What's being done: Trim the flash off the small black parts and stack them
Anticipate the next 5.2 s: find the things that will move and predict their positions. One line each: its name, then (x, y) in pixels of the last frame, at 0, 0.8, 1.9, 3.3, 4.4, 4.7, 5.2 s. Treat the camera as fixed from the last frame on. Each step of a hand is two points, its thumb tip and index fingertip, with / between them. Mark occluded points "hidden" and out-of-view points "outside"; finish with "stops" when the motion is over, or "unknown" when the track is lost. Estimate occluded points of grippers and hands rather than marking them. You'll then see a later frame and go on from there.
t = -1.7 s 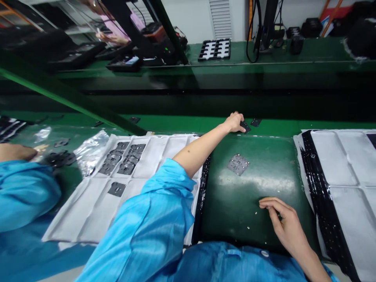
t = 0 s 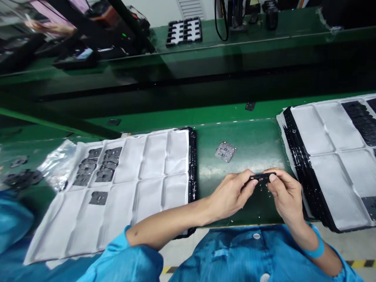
small flat black plastic part: (263, 178) (261, 177) (257, 177) (254, 175) (260, 172) stops
left hand: (257, 182)/(251, 191) (254, 182)/(247, 191) (249, 173)/(243, 188) (248, 167)/(248, 177) (242, 184)/(245, 185) (249, 173)/(256, 169) (253, 168)/(257, 173)
right hand: (269, 175)/(263, 175) (266, 177)/(259, 177) (260, 181)/(254, 180) (259, 182)/(246, 167) (264, 179)/(256, 167) (262, 178)/(254, 166) (261, 178)/(251, 165)

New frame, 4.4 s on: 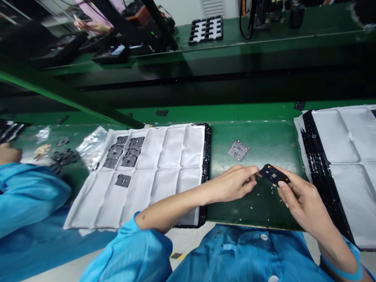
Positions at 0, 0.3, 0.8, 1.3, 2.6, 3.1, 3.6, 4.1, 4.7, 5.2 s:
small flat black plastic part: (274, 175) (272, 174) (272, 175) (271, 177) (269, 179) (270, 183) (267, 183) (232, 163) (234, 156) (234, 156)
small flat black plastic part: (162, 112) (162, 112) (162, 112) (162, 112) (162, 112) (162, 112) (162, 112) (162, 112) (162, 112) (191, 113)
left hand: (255, 184)/(258, 185) (265, 174)/(272, 170) (270, 170)/(273, 175) (270, 169)/(273, 175) (267, 175)/(266, 178) (264, 182)/(268, 185) (264, 181)/(263, 183) (228, 160)/(230, 158) (221, 138)/(222, 134) (210, 111)/(199, 107)
right hand: (279, 182)/(271, 169) (278, 181)/(269, 167) (276, 181)/(266, 166) (273, 181)/(263, 168) (279, 176)/(271, 178) (278, 176)/(271, 182) (275, 176)/(266, 179) (261, 180)/(255, 180) (266, 188)/(251, 183) (263, 191)/(250, 187)

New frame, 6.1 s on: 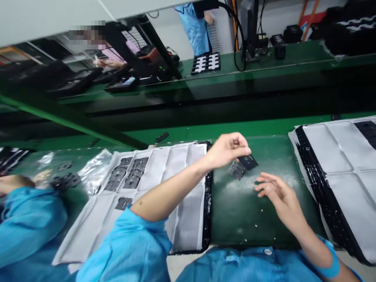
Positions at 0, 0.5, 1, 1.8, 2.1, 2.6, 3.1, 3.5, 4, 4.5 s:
small flat black plastic part: (248, 161) (268, 182) (272, 190) (272, 193) (272, 190) (273, 190) (277, 188) (279, 186) (280, 189) (277, 190)
left hand: (253, 148)/(242, 147) (270, 192)/(266, 172) (272, 188)/(270, 184) (268, 183)/(273, 190) (267, 185)/(273, 189) (267, 181)/(274, 188) (265, 196)/(274, 192) (274, 196)/(272, 195) (275, 191)/(274, 205) (274, 192)/(274, 207)
right hand: (266, 184)/(260, 177) (277, 183)/(276, 177) (277, 193)/(272, 192) (278, 193)/(270, 189) (279, 192)/(270, 189) (278, 192)/(270, 190) (284, 189)/(277, 186) (286, 186)/(280, 184) (286, 187)/(277, 185) (283, 190)/(274, 187)

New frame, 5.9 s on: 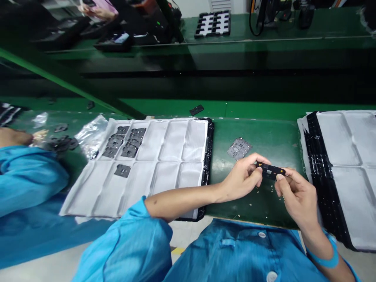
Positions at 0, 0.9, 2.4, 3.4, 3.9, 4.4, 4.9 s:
small flat black plastic part: (270, 171) (270, 172) (269, 177) (261, 179) (233, 155) stops
small flat black plastic part: (197, 110) (197, 110) (197, 110) (197, 110) (197, 110) (197, 110) (260, 107)
left hand: (265, 169)/(268, 168) (265, 166)/(269, 168) (268, 174)/(270, 175) (256, 173)/(264, 179) (230, 152)/(232, 149) (228, 115)/(222, 112) (233, 113)/(228, 112)
right hand: (278, 175)/(274, 175) (276, 177)/(271, 175) (278, 173)/(273, 172) (271, 174)/(268, 178) (263, 178)/(258, 178) (256, 177)/(253, 177) (260, 175)/(257, 174)

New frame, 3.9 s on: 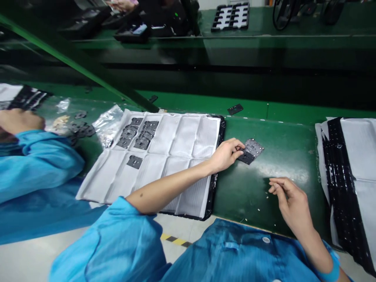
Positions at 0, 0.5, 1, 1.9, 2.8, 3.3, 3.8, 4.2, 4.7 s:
small flat black plastic part: (235, 109) (235, 109) (245, 108) (287, 173) (288, 181) (285, 180) (283, 187) stops
left hand: (242, 153)/(245, 150) (243, 114)/(237, 111) (248, 113)/(243, 111) (289, 172)/(281, 171) (288, 182)/(282, 185) (287, 182)/(280, 185) (282, 188)/(277, 192) (285, 189)/(275, 192) (285, 185)/(276, 190)
right hand: (276, 184)/(270, 183) (268, 182)/(265, 181) (273, 181)/(270, 179) (296, 183)/(292, 177) (296, 180)/(285, 179) (293, 182)/(283, 180) (290, 184)/(281, 185) (288, 185)/(278, 185) (287, 187)/(279, 183)

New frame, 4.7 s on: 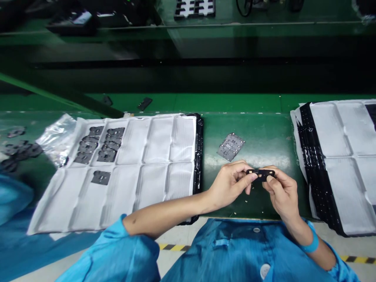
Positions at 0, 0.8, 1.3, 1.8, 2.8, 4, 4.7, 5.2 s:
small flat black plastic part: (260, 175) (259, 172) (262, 174) (261, 174) (260, 174) (269, 167) (251, 157) (263, 167)
left hand: (261, 175)/(256, 181) (258, 172)/(253, 177) (254, 169)/(258, 177) (253, 170)/(257, 176) (254, 170)/(256, 175) (248, 182)/(251, 186) (250, 161)/(243, 166) (260, 167)/(256, 167)
right hand: (266, 175)/(259, 173) (268, 179)/(259, 168) (265, 178)/(257, 178) (265, 178)/(257, 178) (264, 178)/(256, 177) (275, 172)/(269, 176) (273, 171)/(264, 173) (271, 175)/(266, 180)

